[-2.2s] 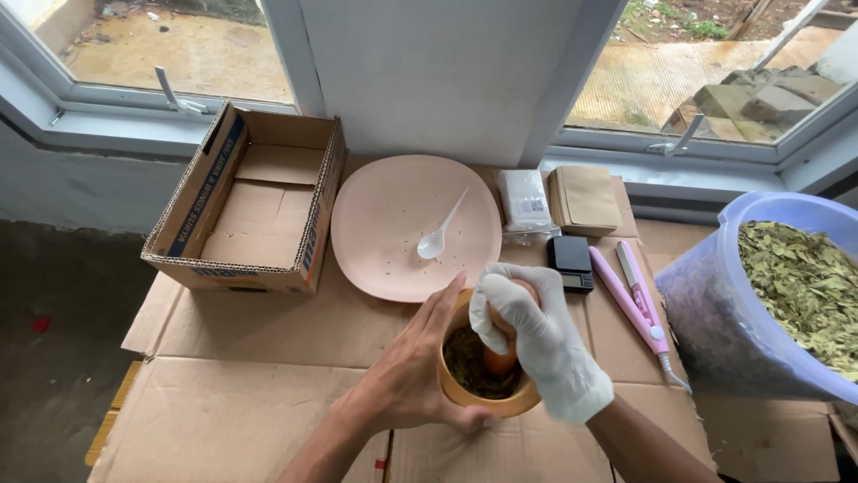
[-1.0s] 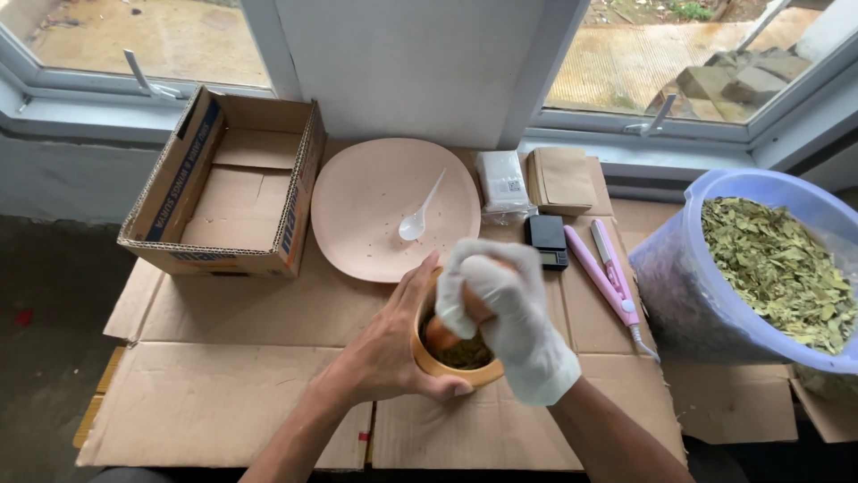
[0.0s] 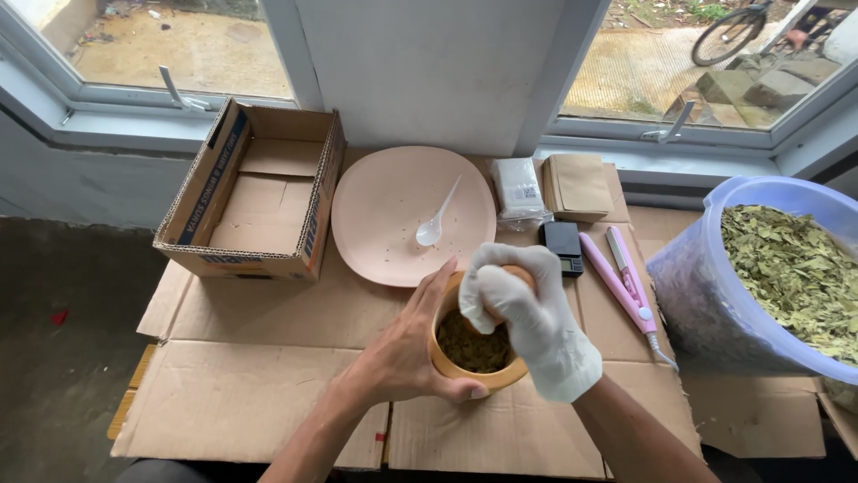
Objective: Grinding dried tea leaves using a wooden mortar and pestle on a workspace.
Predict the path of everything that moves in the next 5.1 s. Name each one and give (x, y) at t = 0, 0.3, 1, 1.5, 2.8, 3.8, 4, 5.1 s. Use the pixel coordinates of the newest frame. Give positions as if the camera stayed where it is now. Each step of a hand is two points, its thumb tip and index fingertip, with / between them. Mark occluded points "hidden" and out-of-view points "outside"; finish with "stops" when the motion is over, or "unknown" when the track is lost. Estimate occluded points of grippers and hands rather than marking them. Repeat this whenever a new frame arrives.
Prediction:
wooden pestle: (499, 298) (473, 314) (475, 295) (480, 295) (472, 321) (493, 320) (502, 323) (484, 309)
left hand: (486, 393)/(454, 258) (485, 388)/(470, 282) (484, 402)/(462, 273) (482, 399)/(456, 258) (480, 402)/(469, 285) (482, 399)/(456, 262) (485, 408)/(458, 259) (490, 397)/(463, 269)
right hand: (478, 285)/(479, 314) (437, 279)/(456, 312) (445, 247)/(447, 277) (489, 246)/(475, 292) (445, 315)/(460, 333) (475, 275)/(483, 307) (490, 271)/(498, 305) (451, 294)/(474, 328)

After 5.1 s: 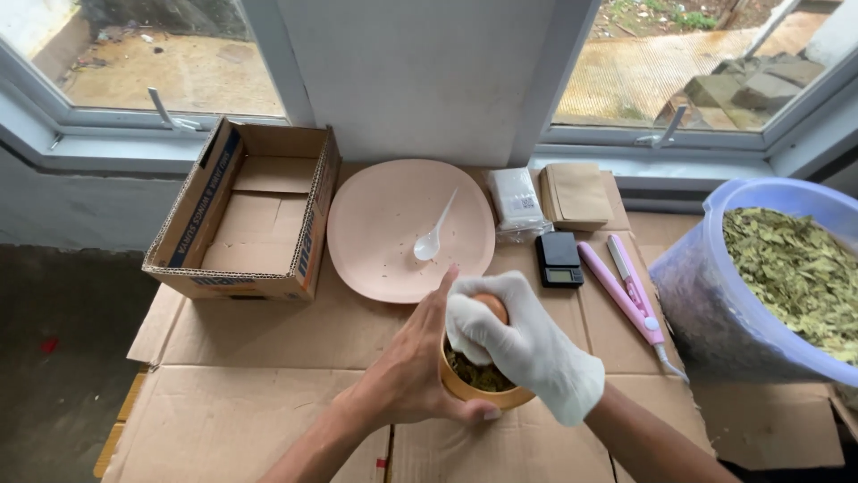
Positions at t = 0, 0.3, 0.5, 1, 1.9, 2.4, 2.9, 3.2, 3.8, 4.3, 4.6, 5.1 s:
wooden pestle: (487, 322) (464, 325) (493, 310) (484, 293) (456, 320) (490, 343) (510, 325) (488, 304) (482, 320) (495, 337) (510, 320) (473, 329)
left hand: (496, 414)/(462, 280) (497, 410)/(474, 289) (497, 413)/(462, 273) (498, 409)/(475, 291) (492, 409)/(478, 327) (502, 424)/(479, 301) (499, 419)/(480, 282) (498, 411)/(476, 271) (494, 411)/(462, 325) (498, 412)/(466, 269) (499, 408)/(465, 268) (496, 408)/(479, 287)
right hand: (451, 308)/(477, 342) (443, 270)/(449, 316) (462, 279)/(482, 320) (450, 269)/(461, 311) (411, 288)/(434, 334) (450, 281)/(454, 319) (479, 254)/(490, 292) (492, 239)/(487, 291) (470, 278)/(467, 320) (473, 301)/(487, 340) (483, 279)/(491, 324) (453, 283)/(467, 319)

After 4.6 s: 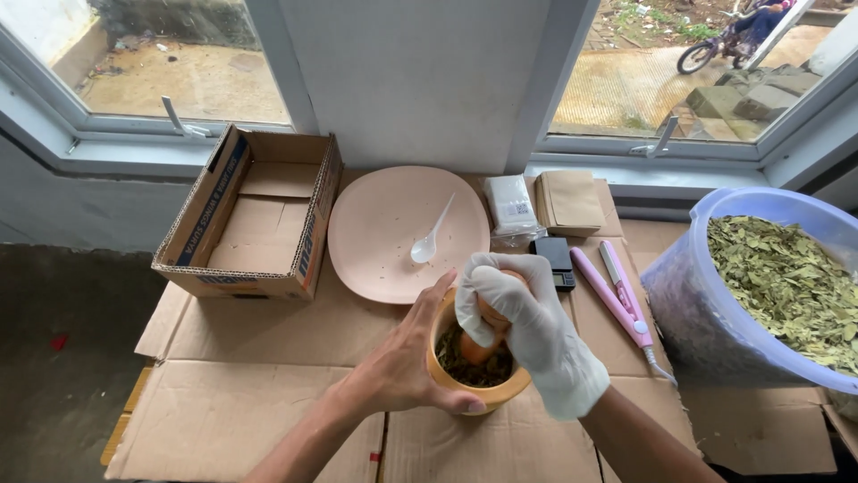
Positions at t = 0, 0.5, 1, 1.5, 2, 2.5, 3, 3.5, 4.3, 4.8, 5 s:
wooden pestle: (491, 319) (458, 328) (476, 319) (502, 317) (482, 335) (460, 336) (452, 311) (455, 324) (450, 325) (523, 349) (532, 368)
left hand: (483, 405)/(456, 272) (481, 405)/(468, 290) (483, 411)/(448, 271) (482, 409)/(447, 270) (484, 408)/(448, 268) (482, 406)/(454, 288) (476, 400)/(466, 333) (488, 416)/(454, 274) (491, 410)/(461, 269) (485, 412)/(443, 275) (490, 429)/(449, 283)
right hand: (466, 281)/(473, 324) (440, 285)/(452, 319) (480, 284)/(482, 315) (475, 303)/(472, 327) (456, 303)/(467, 341) (447, 290)/(444, 328) (418, 294)/(438, 317) (420, 302)/(431, 337) (425, 264)/(444, 312) (499, 355)/(502, 330) (510, 383)/(529, 378)

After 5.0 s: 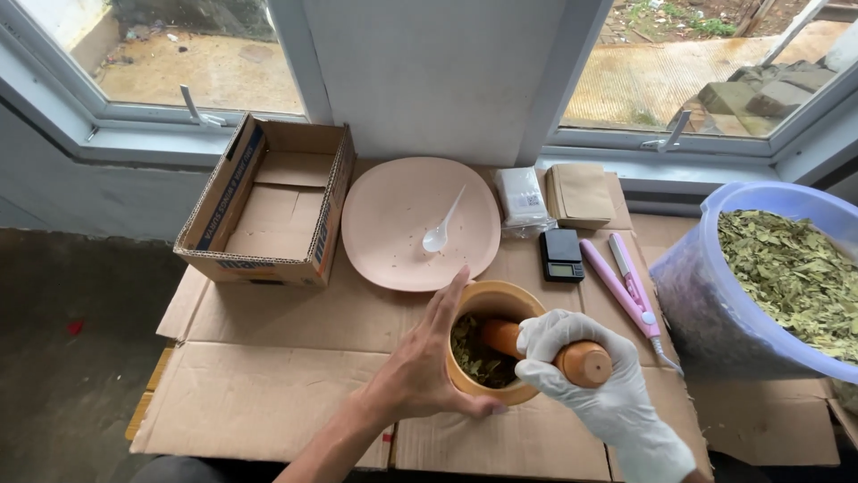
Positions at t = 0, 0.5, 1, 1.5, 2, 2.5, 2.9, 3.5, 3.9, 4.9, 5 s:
wooden pestle: (543, 350) (506, 320) (464, 324) (496, 304) (522, 285) (486, 276) (490, 315) (520, 288) (468, 285) (484, 314) (494, 304)
left hand: (500, 409)/(461, 269) (508, 405)/(462, 264) (486, 397)/(449, 270) (496, 393)/(443, 259) (496, 393)/(444, 258) (493, 389)/(443, 254) (497, 393)/(442, 258) (497, 390)/(444, 256) (494, 387)/(458, 267) (495, 393)/(440, 255) (496, 393)/(441, 255)
right hand: (520, 364)/(539, 359) (493, 294)/(510, 298) (414, 325)/(437, 329) (458, 263)/(495, 271) (474, 266)/(499, 280) (447, 255)/(478, 274) (449, 287)/(478, 296) (482, 257)/(509, 278) (438, 269)/(453, 277) (452, 306)/(463, 306) (454, 304)/(466, 304)

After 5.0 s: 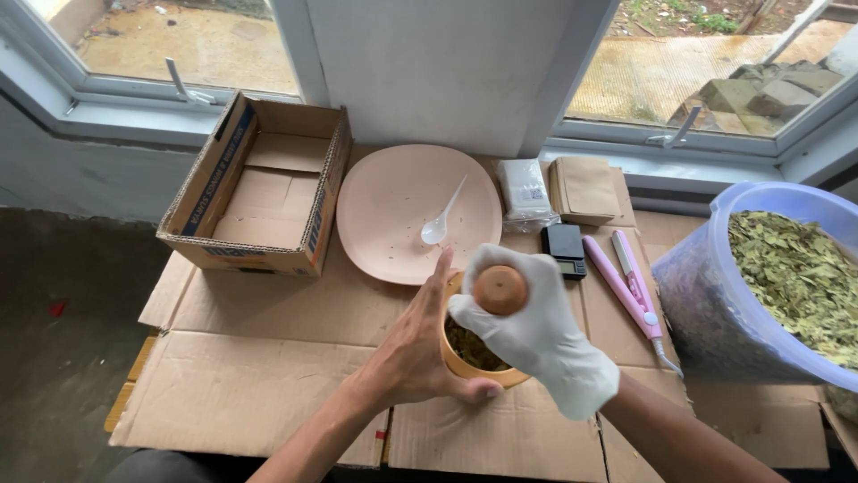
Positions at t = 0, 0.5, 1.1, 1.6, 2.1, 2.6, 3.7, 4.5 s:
wooden pestle: (501, 303) (490, 313) (479, 293) (485, 292) (507, 300) (482, 300) (491, 314) (497, 293)
right hand: (460, 302)/(472, 303) (463, 297)/(476, 297) (460, 284)/(475, 279) (451, 282)/(468, 287) (467, 311)/(475, 305) (448, 306)/(463, 292) (456, 330)/(471, 315) (474, 271)/(498, 270)

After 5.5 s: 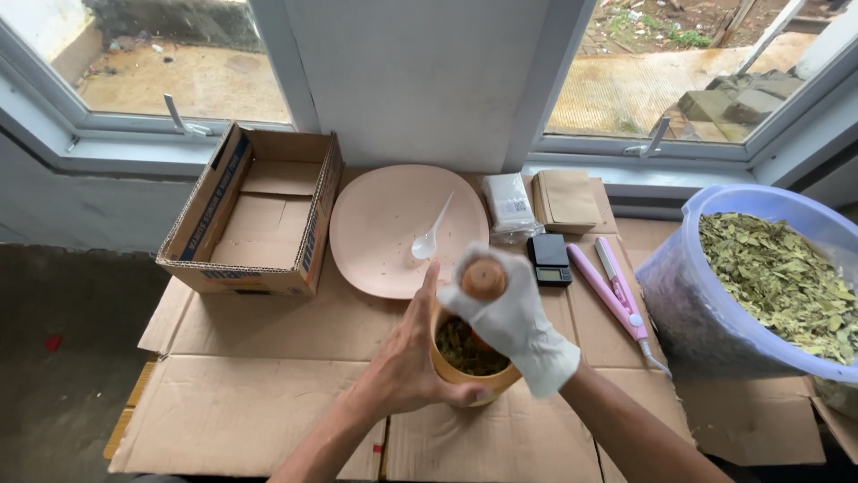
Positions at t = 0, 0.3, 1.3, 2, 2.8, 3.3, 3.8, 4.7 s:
wooden pestle: (484, 298) (481, 309) (494, 281) (464, 295) (483, 297) (471, 290) (466, 315) (457, 291)
left hand: (490, 392)/(434, 259) (490, 393)/(434, 259) (488, 393)/(432, 259) (485, 390)/(446, 273) (488, 392)/(443, 263) (487, 390)/(455, 276) (487, 394)/(446, 285) (485, 390)/(458, 296)
right hand: (448, 283)/(465, 284) (449, 287)/(470, 289) (464, 274)/(478, 270) (433, 280)/(450, 282) (441, 285)/(461, 293) (427, 288)/(448, 290) (419, 321)/(435, 317) (413, 295)/(435, 295)

